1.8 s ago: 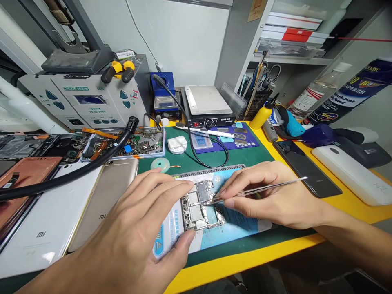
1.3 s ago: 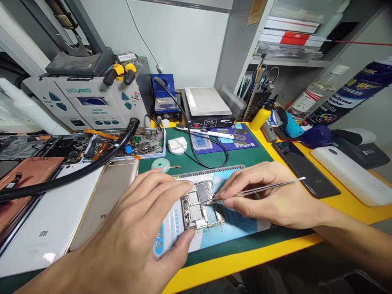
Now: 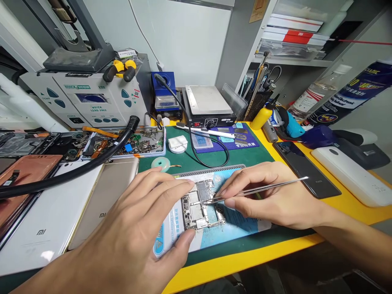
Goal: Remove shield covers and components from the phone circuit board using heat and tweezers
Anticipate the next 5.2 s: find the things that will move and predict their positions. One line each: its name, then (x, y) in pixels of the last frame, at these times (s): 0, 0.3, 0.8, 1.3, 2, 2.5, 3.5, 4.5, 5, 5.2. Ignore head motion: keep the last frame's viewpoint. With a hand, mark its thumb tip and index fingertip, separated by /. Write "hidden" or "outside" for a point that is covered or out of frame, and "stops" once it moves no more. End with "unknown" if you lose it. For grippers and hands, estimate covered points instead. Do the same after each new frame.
metal tweezers: (256, 189) (258, 190) (256, 189) (257, 189) (256, 190) (256, 191) (264, 178) (261, 174) (259, 161) (251, 167)
right hand: (222, 201)/(222, 203) (222, 203)/(222, 204) (220, 201)/(222, 203) (221, 201)/(222, 204) (220, 202)/(221, 204) (222, 202)/(221, 204) (228, 197)/(234, 192) (227, 191)/(226, 184) (231, 175)/(235, 181) (225, 186)/(227, 194)

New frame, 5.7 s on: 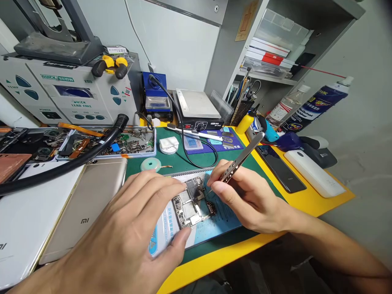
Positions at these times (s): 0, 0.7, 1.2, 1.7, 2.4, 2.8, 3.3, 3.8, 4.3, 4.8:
metal tweezers: (235, 165) (235, 165) (231, 156) (229, 162) (229, 162) (230, 162) (243, 163) (243, 170) (243, 169) (240, 169)
left hand: (179, 217)/(188, 190) (183, 222)/(188, 190) (178, 216)/(189, 192) (183, 214)/(201, 198) (180, 212)/(199, 202) (183, 199)/(190, 200) (178, 203)/(180, 218) (181, 218)/(189, 189) stops
right hand: (212, 185)/(215, 194) (211, 184)/(215, 194) (217, 160)/(220, 172) (213, 163)/(213, 174) (214, 164)/(213, 174) (215, 165)/(216, 174) (223, 173)/(222, 186) (216, 188)/(220, 199) (216, 187)/(220, 199) (213, 190)/(219, 201)

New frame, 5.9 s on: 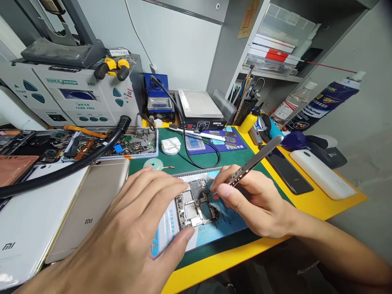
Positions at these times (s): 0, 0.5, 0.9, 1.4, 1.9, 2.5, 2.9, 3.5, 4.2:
metal tweezers: (245, 169) (242, 166) (242, 165) (237, 167) (237, 168) (245, 169) (251, 173) (250, 171) (258, 169)
right hand: (216, 188)/(227, 204) (214, 184)/(223, 200) (213, 185)/(223, 201) (210, 188)/(221, 204) (208, 189)/(211, 199) (216, 186)/(212, 188) (220, 182)/(209, 179) (216, 184)/(214, 182) (227, 180)/(232, 193)

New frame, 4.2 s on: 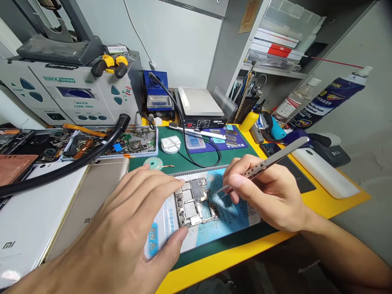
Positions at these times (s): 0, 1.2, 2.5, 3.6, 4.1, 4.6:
metal tweezers: (260, 168) (261, 193) (260, 183) (258, 182) (260, 186) (269, 182)
left hand: (176, 220)/(187, 187) (185, 221)/(194, 182) (172, 217)/(185, 188) (173, 220)/(183, 190) stops
right hand: (227, 180)/(232, 193) (216, 214)/(223, 222) (218, 201)/(227, 213) (218, 203)/(227, 219) (216, 206)/(225, 218) (226, 197)/(231, 213)

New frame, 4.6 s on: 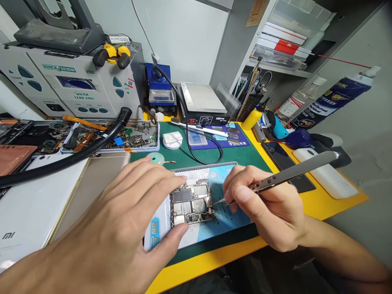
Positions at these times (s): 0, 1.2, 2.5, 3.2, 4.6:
phone circuit board: (192, 203) (192, 203) (209, 209) stops
metal tweezers: (276, 179) (263, 178) (259, 167) (257, 167) (250, 165)
left hand: (175, 213)/(186, 186) (181, 214)/(185, 187) (186, 222)/(196, 194) (189, 221)/(197, 195) (191, 223)/(200, 194)
right hand: (230, 193)/(235, 209) (221, 192)/(226, 207) (223, 167)/(227, 188) (221, 170)/(228, 193) (214, 169)/(230, 197)

